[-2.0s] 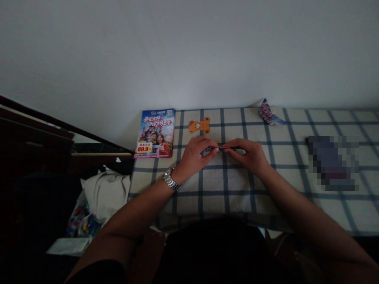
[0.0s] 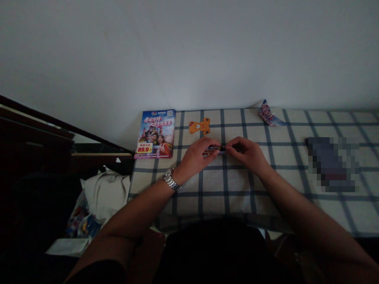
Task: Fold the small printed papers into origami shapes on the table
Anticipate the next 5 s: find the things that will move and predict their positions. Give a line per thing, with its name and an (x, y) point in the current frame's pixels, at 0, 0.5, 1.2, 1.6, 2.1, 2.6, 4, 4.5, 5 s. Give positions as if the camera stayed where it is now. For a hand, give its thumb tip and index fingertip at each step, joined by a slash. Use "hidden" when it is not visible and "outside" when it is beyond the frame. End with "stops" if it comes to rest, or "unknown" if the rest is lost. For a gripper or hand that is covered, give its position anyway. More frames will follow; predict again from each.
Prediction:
left hand: (218, 151)/(220, 147) (215, 149)/(216, 147) (217, 149)/(217, 145) (219, 149)/(218, 146) (223, 153)/(221, 145) stops

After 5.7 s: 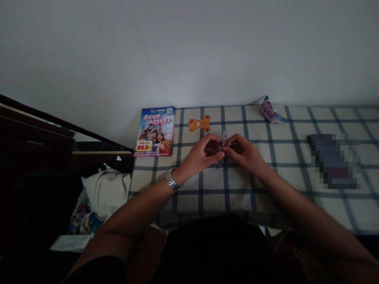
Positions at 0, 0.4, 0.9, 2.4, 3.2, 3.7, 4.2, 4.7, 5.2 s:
left hand: (225, 156)/(220, 145) (224, 155)/(217, 147) (223, 155)/(216, 147) (218, 155)/(215, 154) (218, 151)/(218, 155) (221, 150)/(222, 149) (220, 150)/(219, 152) (220, 151)/(217, 152) (218, 152)/(215, 153)
right hand: (223, 149)/(227, 148) (223, 150)/(227, 149) (222, 151)/(227, 150) (221, 152)/(226, 156) (224, 152)/(228, 155) (224, 152)/(229, 158) (225, 152)/(231, 157) (223, 154)/(227, 155) (226, 153)/(230, 154)

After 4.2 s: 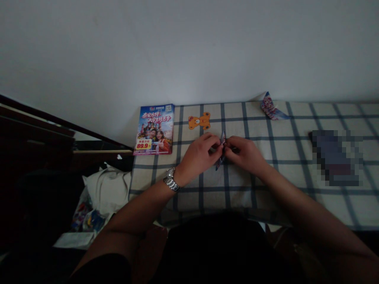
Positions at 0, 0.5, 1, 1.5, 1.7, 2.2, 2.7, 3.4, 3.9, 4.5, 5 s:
blue printed paper being folded into a boat: (223, 148) (220, 144) (220, 146) (220, 145) (220, 144) (220, 141) (221, 139) (221, 138) (220, 140) (222, 138) (219, 143)
left hand: (220, 148)/(220, 150) (220, 148)/(217, 150) (218, 149)/(215, 151) (219, 150)/(214, 151) (219, 151)/(214, 150) (220, 149)/(214, 143) (219, 148)/(217, 133) (220, 146)/(216, 132) (218, 146)/(214, 129) (216, 147)/(215, 142) (218, 148)/(218, 145)
right hand: (226, 149)/(231, 155) (223, 152)/(227, 152) (226, 150)/(230, 151) (224, 150)/(227, 151) (225, 150)/(228, 151) (223, 150)/(229, 148) (223, 151)/(230, 141) (223, 150)/(230, 141) (225, 151)/(229, 139) (230, 146)/(231, 144) (227, 150)/(225, 150)

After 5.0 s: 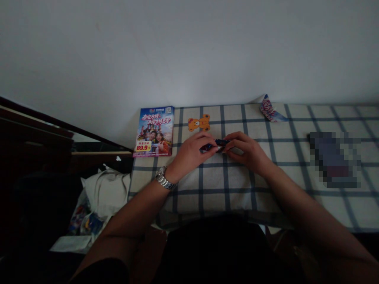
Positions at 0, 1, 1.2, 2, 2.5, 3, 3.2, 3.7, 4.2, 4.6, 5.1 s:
blue printed paper being folded into a boat: (219, 145) (218, 148) (218, 148) (219, 146) (218, 144) (218, 146) (217, 148) (216, 148) (220, 143) (222, 138) (222, 140)
left hand: (218, 149)/(217, 147) (215, 149)/(215, 148) (215, 150)/(215, 148) (216, 148)/(216, 147) (212, 146)/(214, 139) (210, 146)/(213, 143) (213, 148)/(214, 146) (210, 149)/(211, 148) (215, 145)/(215, 140) (214, 148)/(215, 146) (212, 145)/(215, 142)
right hand: (227, 152)/(225, 152) (225, 154)/(223, 155) (225, 154)/(221, 153) (224, 156)/(219, 155) (226, 152)/(221, 149) (225, 153)/(218, 149) (224, 154)/(218, 151) (224, 154)/(218, 153) (226, 151)/(221, 149) (227, 148)/(223, 144) (232, 143)/(230, 136)

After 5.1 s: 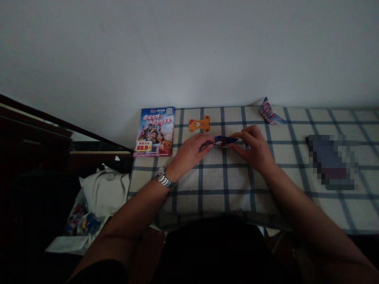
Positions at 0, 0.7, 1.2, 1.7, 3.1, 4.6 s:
purple printed paper boat: (269, 114) (269, 114) (269, 114) (269, 114) (270, 114) (237, 129)
right hand: (232, 144)/(230, 137) (233, 146)/(230, 145) (232, 147)/(229, 147) (233, 147)/(231, 145) (270, 122)/(274, 114) (237, 146)/(233, 138)

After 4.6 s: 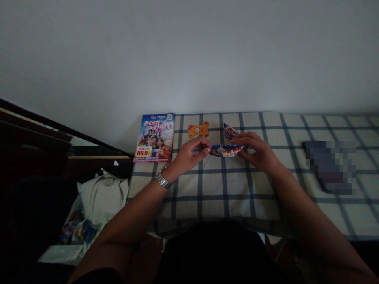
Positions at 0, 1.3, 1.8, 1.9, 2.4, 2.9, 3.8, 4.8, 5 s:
blue printed paper being folded into a boat: (226, 151) (222, 151) (220, 150) (220, 148) (221, 147) (234, 131) (222, 141) (233, 132) (233, 133)
purple printed paper boat: (235, 135) (235, 135) (235, 135) (235, 135) (235, 135) (235, 135) (222, 146) stops
left hand: (211, 150)/(211, 149) (217, 156)/(223, 148) (214, 151)/(214, 144) (212, 149)/(212, 141) (211, 146)/(209, 139) (208, 144)/(207, 139) (212, 148)/(212, 139) (210, 150)/(210, 148) (210, 149)/(210, 148)
right hand: (236, 151)/(232, 143) (227, 159)/(221, 156) (230, 156)/(225, 149) (231, 153)/(228, 145) (233, 152)/(231, 148) (244, 141)/(245, 138) (235, 148)/(235, 145) (246, 140)/(246, 138) (246, 140)/(245, 138)

